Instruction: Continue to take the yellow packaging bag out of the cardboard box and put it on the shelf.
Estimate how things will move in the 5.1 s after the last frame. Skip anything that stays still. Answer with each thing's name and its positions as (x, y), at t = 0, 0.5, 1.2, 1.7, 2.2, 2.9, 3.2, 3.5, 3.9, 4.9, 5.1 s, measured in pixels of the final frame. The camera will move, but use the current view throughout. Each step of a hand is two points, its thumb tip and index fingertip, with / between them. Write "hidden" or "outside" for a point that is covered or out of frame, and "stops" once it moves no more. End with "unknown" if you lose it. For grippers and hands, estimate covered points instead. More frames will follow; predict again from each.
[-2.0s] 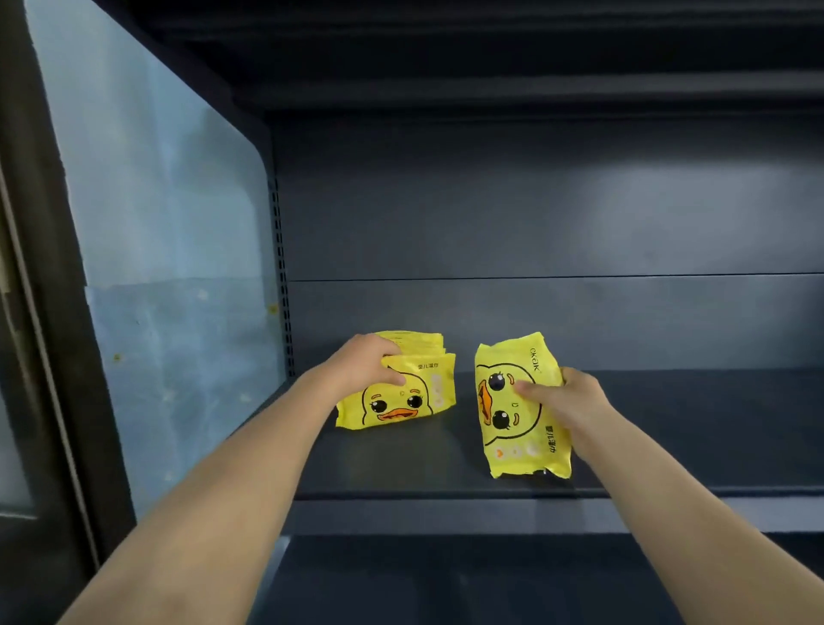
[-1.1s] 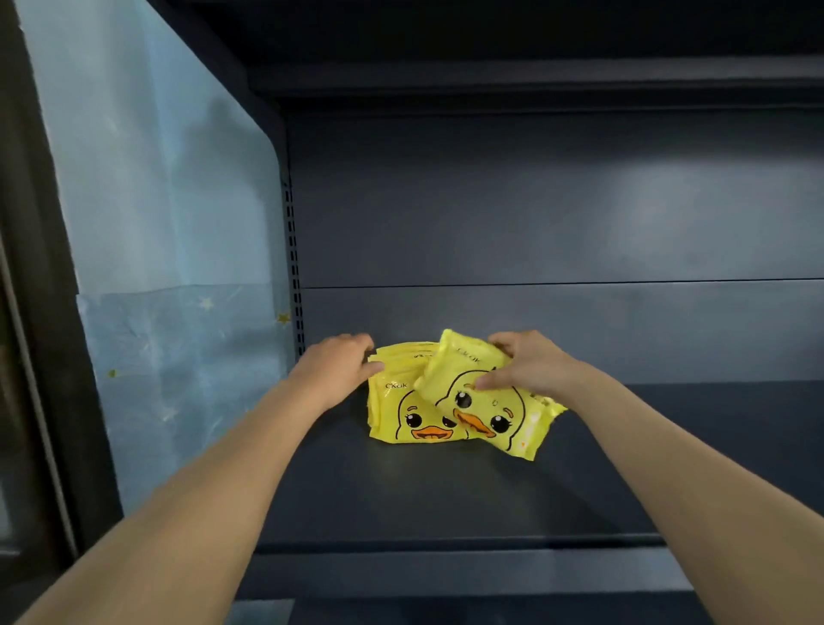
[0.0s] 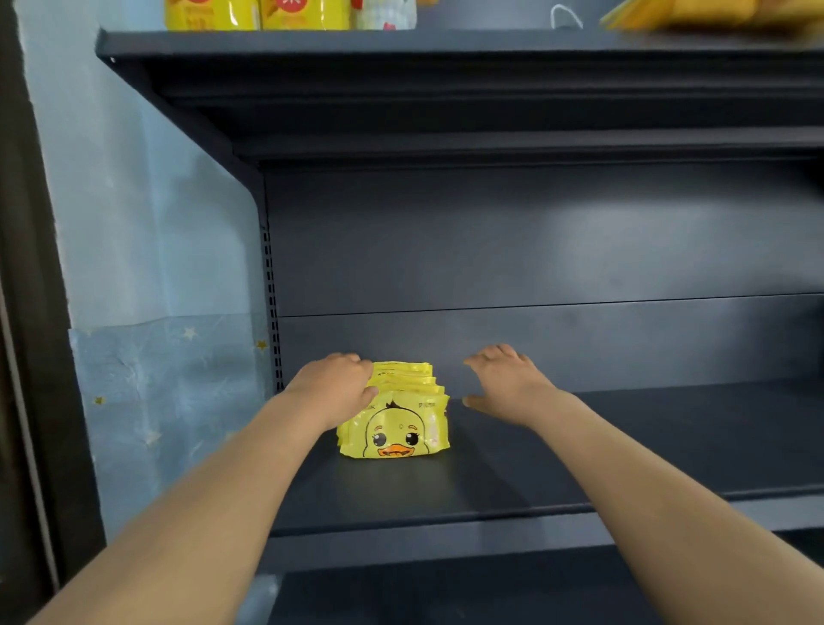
left hand: (380, 379)/(369, 368) (665, 481)/(606, 460) unknown
right hand: (461, 393)/(464, 355) outside/(801, 466) outside outside outside outside outside outside outside outside outside

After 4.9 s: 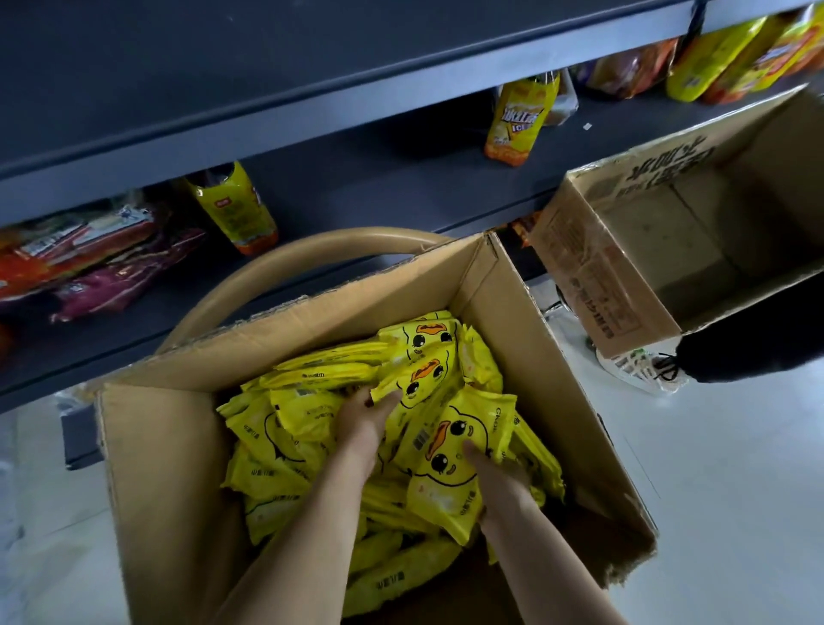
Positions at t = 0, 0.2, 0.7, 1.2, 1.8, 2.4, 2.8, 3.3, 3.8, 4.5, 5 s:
yellow duck wipes pack: (417, 380) (388, 397) (400, 377) (363, 414) outside hidden hidden hidden hidden hidden hidden
yellow duck wipes pack: (460, 460) (457, 455) (455, 454) (459, 446) (478, 431) hidden hidden hidden hidden hidden hidden
left hand: (399, 390)/(374, 386) (361, 380)/(336, 378) (380, 384)/(363, 374) (339, 371)/(318, 372) outside/(137, 565) unknown
right hand: (456, 440)/(465, 451) (451, 434)/(465, 449) (446, 435)/(459, 450) (460, 432)/(467, 446) (451, 444)/(475, 438) unknown

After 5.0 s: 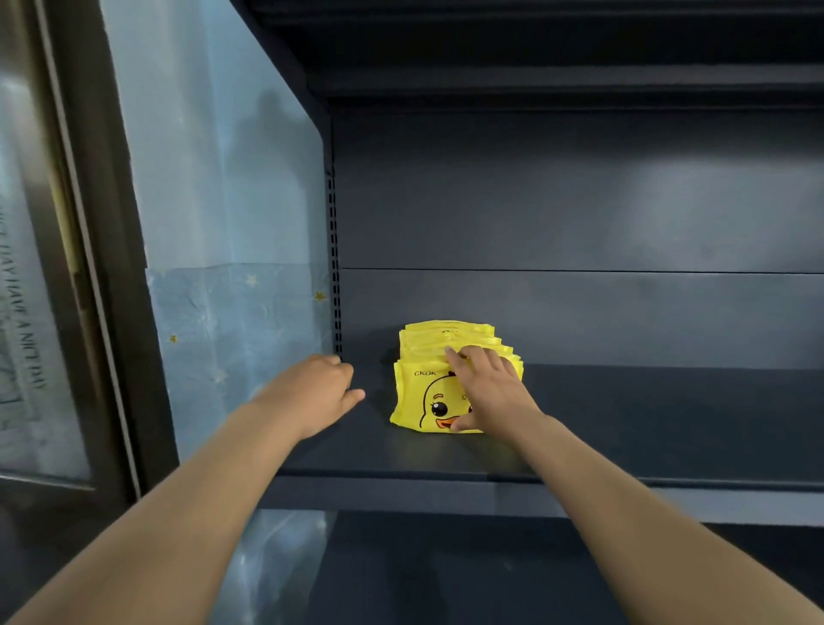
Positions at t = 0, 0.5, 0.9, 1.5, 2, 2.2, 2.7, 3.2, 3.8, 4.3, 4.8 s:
yellow duck wipes pack: (447, 394) (462, 403) stops
left hand: (365, 382)/(344, 383) (427, 355)/(402, 350) (677, 393)/(616, 372) outside outside outside outside outside outside outside outside
right hand: (447, 422)/(445, 341) (529, 390)/(536, 366) outside/(823, 421) outside unknown

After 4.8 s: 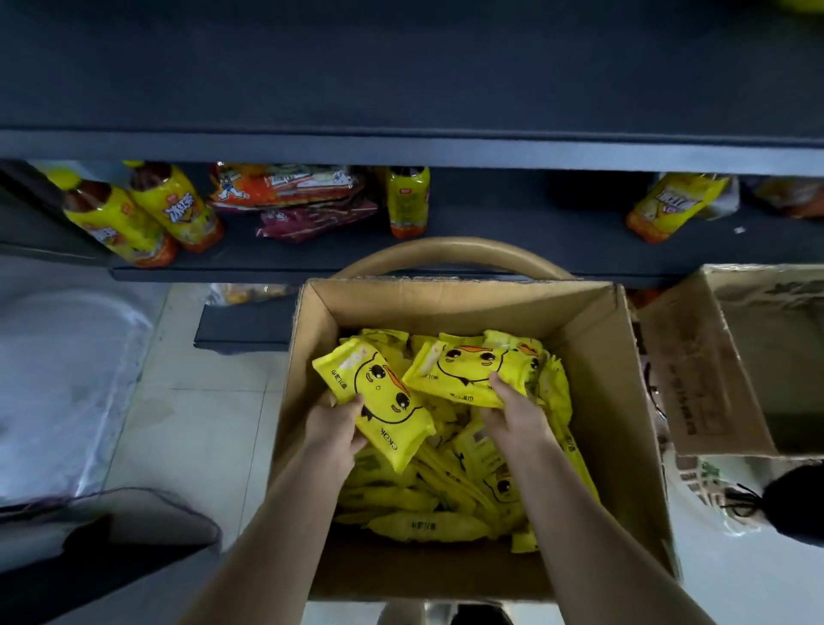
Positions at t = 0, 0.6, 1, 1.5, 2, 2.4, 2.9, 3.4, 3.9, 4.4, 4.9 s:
yellow duck wipes pack: (376, 402) (287, 446) hidden hidden outside outside outside hidden hidden hidden hidden
yellow duck wipes pack: (466, 371) (567, 399) hidden hidden hidden hidden hidden hidden hidden hidden hidden
left hand: (360, 397)/(356, 391) (237, 445)/(242, 413) unknown
right hand: (486, 390)/(502, 379) (635, 365)/(613, 361) unknown

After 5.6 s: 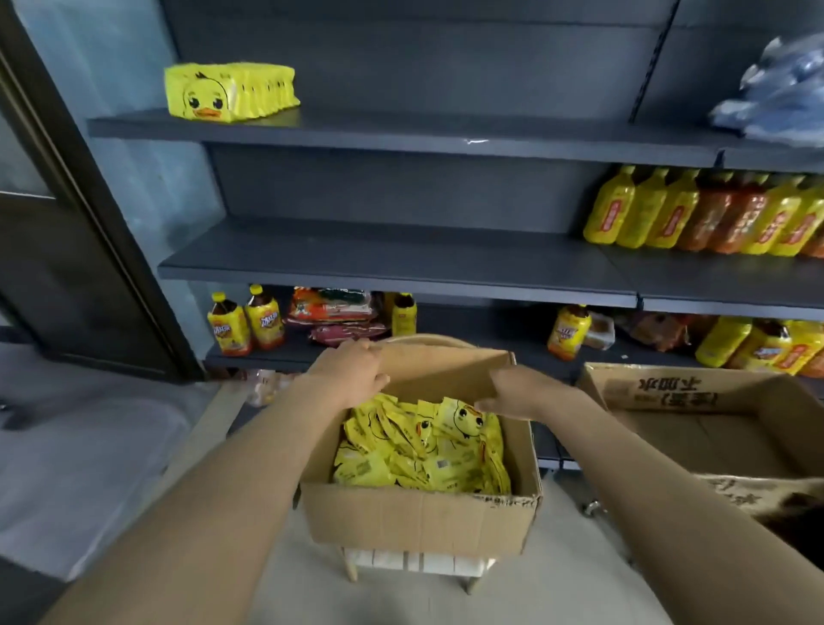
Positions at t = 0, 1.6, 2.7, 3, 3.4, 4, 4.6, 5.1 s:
yellow duck wipes pack: (462, 419) (461, 419) (478, 468) (477, 468) (478, 465) (459, 374) (421, 216) (342, 97)
yellow duck wipes pack: hidden hidden (461, 424) (461, 426) (438, 409) (388, 363) (306, 204) (235, 52)
left hand: (389, 373)/(378, 353) (399, 423)/(396, 430) (452, 429)/(453, 440) (457, 425)/(444, 430) (431, 410)/(422, 408) (383, 338)/(388, 336) (314, 185)/(313, 193) (255, 43)/(251, 45)
right hand: (472, 404)/(486, 386) (456, 422)/(453, 422) (480, 459)/(496, 465) (480, 458)/(495, 462) (485, 451)/(495, 466) (463, 363)/(464, 367) (421, 205)/(425, 206) (339, 88)/(341, 85)

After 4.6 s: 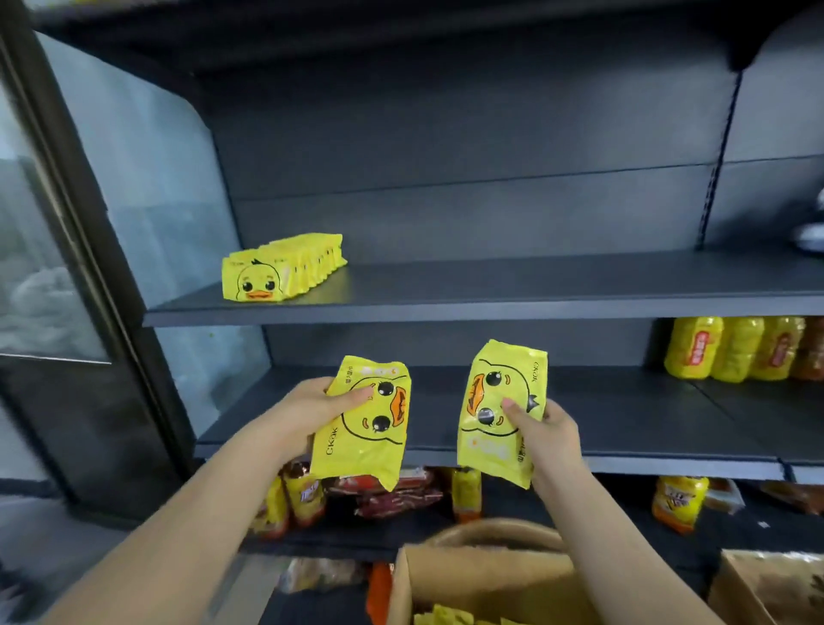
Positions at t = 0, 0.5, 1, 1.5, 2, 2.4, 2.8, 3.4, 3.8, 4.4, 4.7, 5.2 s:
yellow duck wipes pack: (502, 411) (389, 266) (364, 246) (365, 249) (366, 249) (364, 248) hidden hidden hidden hidden hidden hidden
yellow duck wipes pack: (364, 420) (288, 247) (292, 194) (292, 207) (305, 209) (341, 211) (366, 247) stops
left hand: (373, 392)/(370, 398) (308, 235)/(304, 236) (312, 191)/(311, 185) (310, 207)/(309, 201) (323, 208)/(321, 201) (354, 214)/(354, 205) (376, 247)/(375, 240) (367, 253)/(375, 235) (359, 229)/(358, 216) (350, 219)/(335, 215) (338, 243)/(319, 236) (398, 422)/(379, 392)
right hand: (502, 400)/(507, 401) (390, 260)/(392, 258) (362, 245)/(369, 239) (367, 245)/(369, 234) (369, 246)/(372, 228) (382, 249)/(395, 234) (397, 261)/(413, 255) (392, 261)/(408, 251) (387, 258)/(404, 249) (395, 237)/(418, 220) (404, 241)/(429, 223) (483, 429)/(505, 385)

